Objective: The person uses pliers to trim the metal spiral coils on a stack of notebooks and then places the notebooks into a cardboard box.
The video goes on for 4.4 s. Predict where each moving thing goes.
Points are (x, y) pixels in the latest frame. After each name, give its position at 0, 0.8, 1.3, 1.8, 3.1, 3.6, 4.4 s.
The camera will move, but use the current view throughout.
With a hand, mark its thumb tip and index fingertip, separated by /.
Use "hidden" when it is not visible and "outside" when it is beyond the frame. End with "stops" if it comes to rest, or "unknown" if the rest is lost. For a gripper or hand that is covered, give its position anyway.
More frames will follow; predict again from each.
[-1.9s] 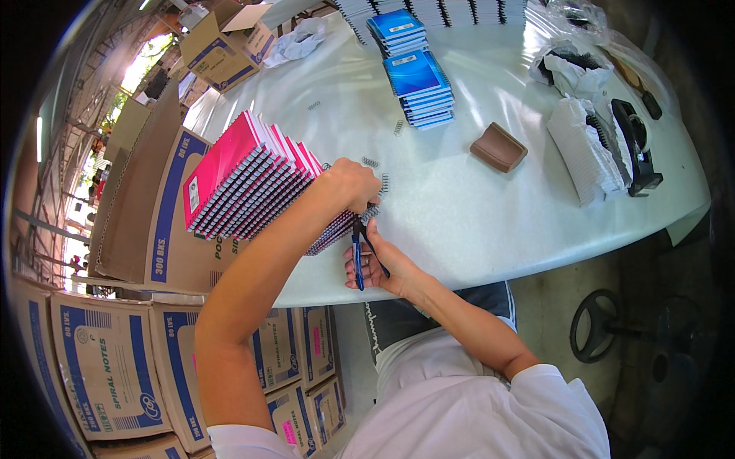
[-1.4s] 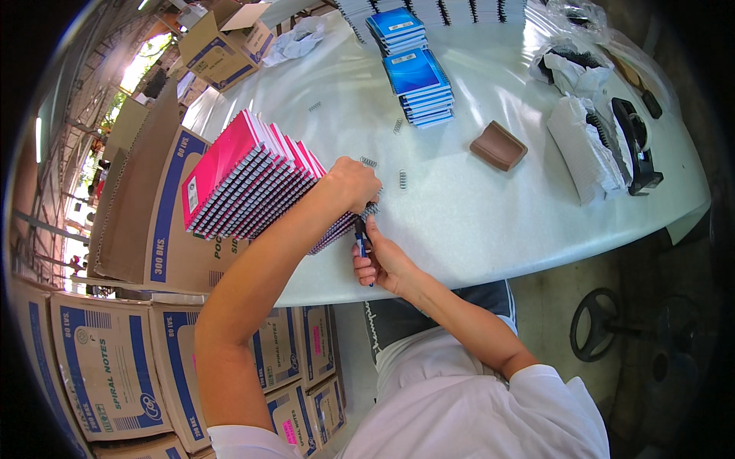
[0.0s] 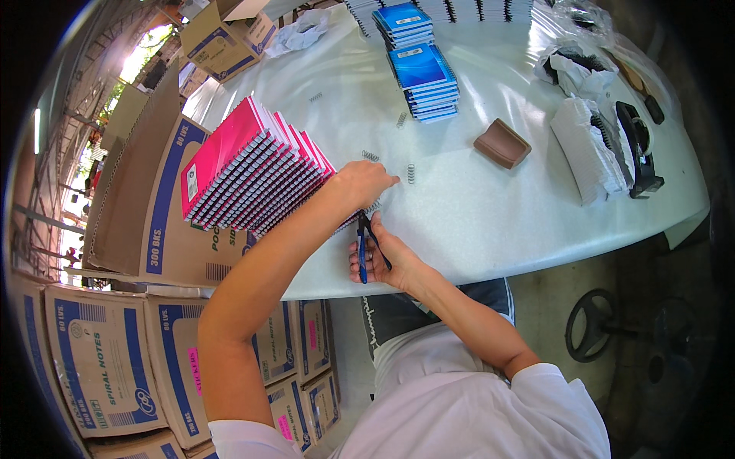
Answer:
blue-handled cutting pliers: (365, 241) (371, 253) (461, 182) (487, 180) stops
bunch of metal coil offcuts: (374, 204) (374, 204) (374, 204) (374, 204) (386, 217) (398, 224) (399, 228)
left hand: (364, 191)/(394, 180) (370, 209)/(418, 178) (370, 271)/(355, 240) (394, 257)/(364, 227) (396, 251)/(368, 225) (412, 258)/(378, 223) (406, 239)/(368, 212)
right hand: (376, 210)/(356, 250) (376, 214)/(358, 247) (450, 194)/(471, 197) (352, 125)/(350, 109) (386, 200)/(372, 183) (419, 261)/(378, 211) (408, 250)/(390, 228)

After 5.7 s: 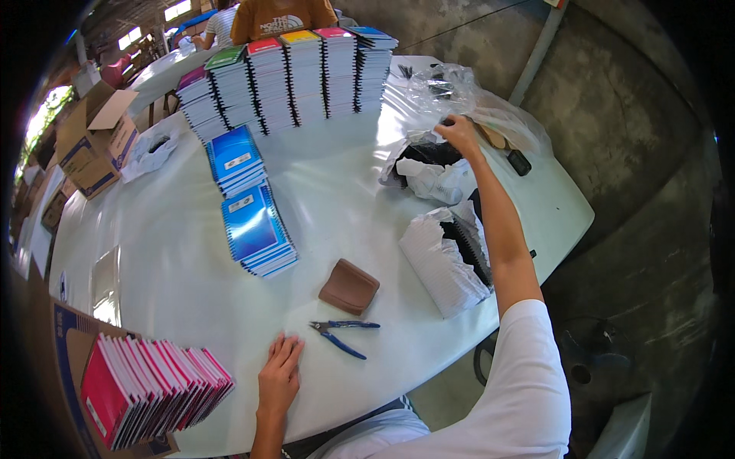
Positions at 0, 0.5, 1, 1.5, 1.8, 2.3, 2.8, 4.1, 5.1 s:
blue-handled cutting pliers: (338, 334) (338, 334) (338, 334) (338, 334) (338, 334) (338, 334) (302, 370) (127, 395) (132, 400)
stack of pink spiral notebooks: (149, 388) (149, 388) (149, 388) (149, 388) (149, 388) (149, 388) (164, 355) (155, 391) (154, 392)
left hand: (292, 363)/(301, 344) (293, 354)/(305, 335) (388, 170)/(394, 150) (428, 142)/(434, 127) (398, 152)/(401, 122) (263, 427)/(232, 431) (211, 403)/(163, 407) (137, 393)/(113, 357) (143, 397)/(111, 358)
right hand: (436, 127)/(442, 127) (435, 148)/(436, 132) (394, 204)/(391, 204) (444, 160)/(443, 160) (432, 156)/(433, 150) (352, 351)/(350, 314) (325, 365)/(304, 348) (156, 377)/(123, 371) (161, 382)/(126, 376)

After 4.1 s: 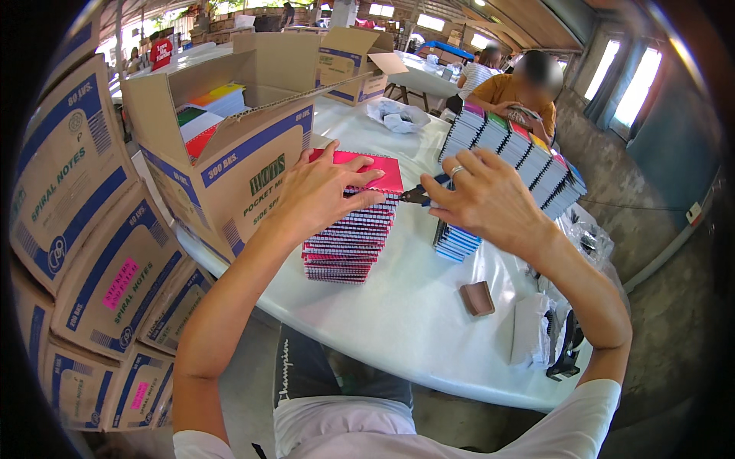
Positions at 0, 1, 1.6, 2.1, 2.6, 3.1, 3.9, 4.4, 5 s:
blue-handled cutting pliers: (427, 193) (420, 198) (410, 206) (411, 203) (415, 210) (407, 208) (401, 220) (403, 220) (397, 223)
left hand: (379, 202)/(374, 175) (375, 208)/(372, 173) (370, 209)/(373, 170) (367, 208)/(373, 168) (363, 213)/(377, 167) (359, 213)/(376, 165) (360, 215)/(388, 160) stops
right hand: (448, 208)/(435, 185) (443, 213)/(426, 189) (440, 230)/(433, 198) (433, 206)/(402, 195) (437, 207)/(422, 192) (436, 207)/(416, 199) (434, 234)/(423, 220) (434, 226)/(419, 216) (425, 229)/(410, 221)

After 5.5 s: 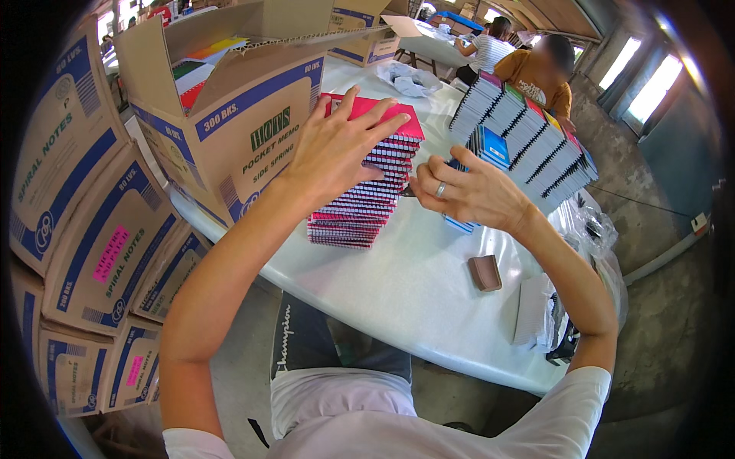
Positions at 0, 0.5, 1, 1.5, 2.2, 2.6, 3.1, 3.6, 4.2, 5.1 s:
blue-handled cutting pliers: (413, 189) (413, 193) (406, 198) (406, 203) (405, 205) (405, 204) (403, 209) (397, 215) (391, 219) (393, 227)
right hand: (442, 190)/(430, 184) (441, 190)/(427, 186) (435, 200)/(422, 194) (433, 204)/(422, 191) (435, 203)/(415, 198) (430, 201)/(417, 200) (430, 209)/(417, 199) (422, 225)/(423, 219) (417, 228)/(415, 223) (421, 224)/(404, 217)

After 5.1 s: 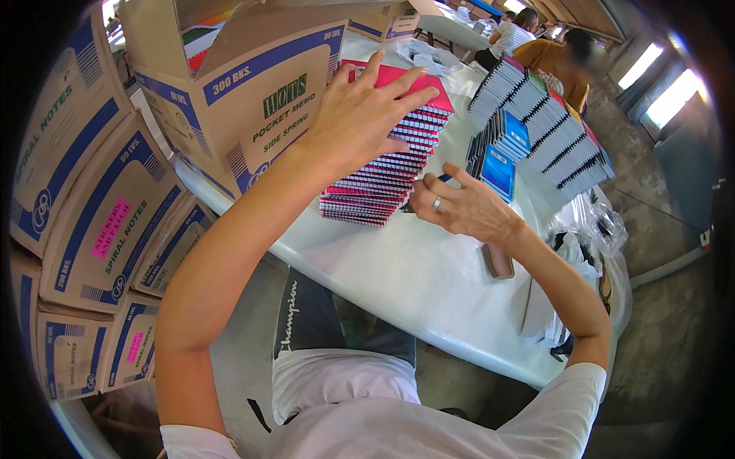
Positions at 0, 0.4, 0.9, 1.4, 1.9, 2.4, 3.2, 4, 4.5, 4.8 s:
blue-handled cutting pliers: (411, 205) (408, 205) (409, 202) (405, 207) (404, 207) (403, 210) (401, 208) (400, 210) stops
stack of pink spiral notebooks: hidden hidden (380, 157) (377, 157) (377, 158) (379, 164) (378, 145) stops
right hand: (440, 204)/(423, 195) (436, 220)/(424, 209) (432, 206)/(416, 200) (430, 216)/(412, 204) (428, 212)/(412, 205) (428, 217)/(418, 205) (424, 217)/(425, 211) (425, 215)/(418, 207) (424, 224)/(419, 216) (420, 217)/(409, 212)

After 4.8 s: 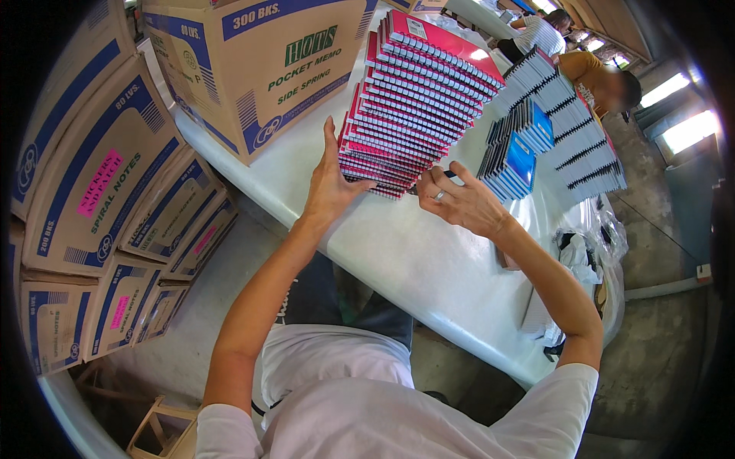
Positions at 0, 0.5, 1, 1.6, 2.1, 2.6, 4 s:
blue-handled cutting pliers: (419, 189) (416, 193) (413, 193) (415, 193) (410, 198) (405, 200) (448, 251)
left hand: (378, 185)/(325, 116) (376, 188)/(322, 123) (370, 188)/(325, 124) (369, 188)/(326, 125) (366, 186)/(324, 125) (366, 190)/(325, 125) (360, 189)/(345, 175)
right hand: (441, 194)/(431, 188) (437, 202)/(424, 192) (435, 203)/(427, 191) (434, 205)/(418, 196) (430, 204)/(418, 197) (425, 208)/(413, 199) (439, 234)/(455, 211)

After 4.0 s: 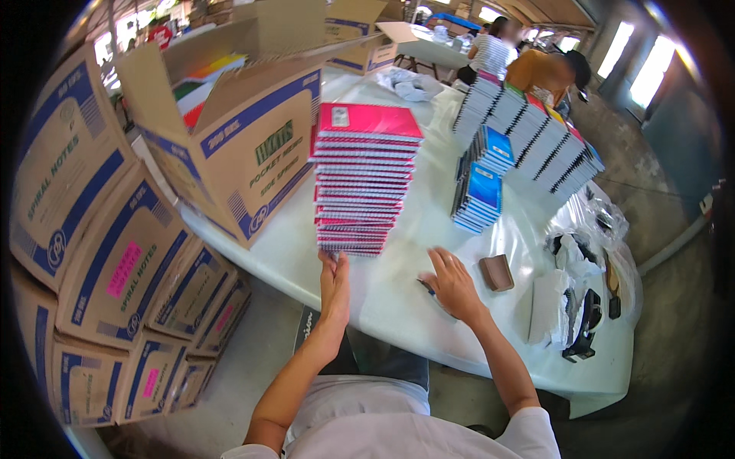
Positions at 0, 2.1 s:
stack of pink spiral notebooks: (362, 178) (466, 133)
left hand: (343, 253)/(330, 243) (435, 137)/(445, 149)
right hand: (421, 276)/(431, 251) (488, 95)/(482, 108)

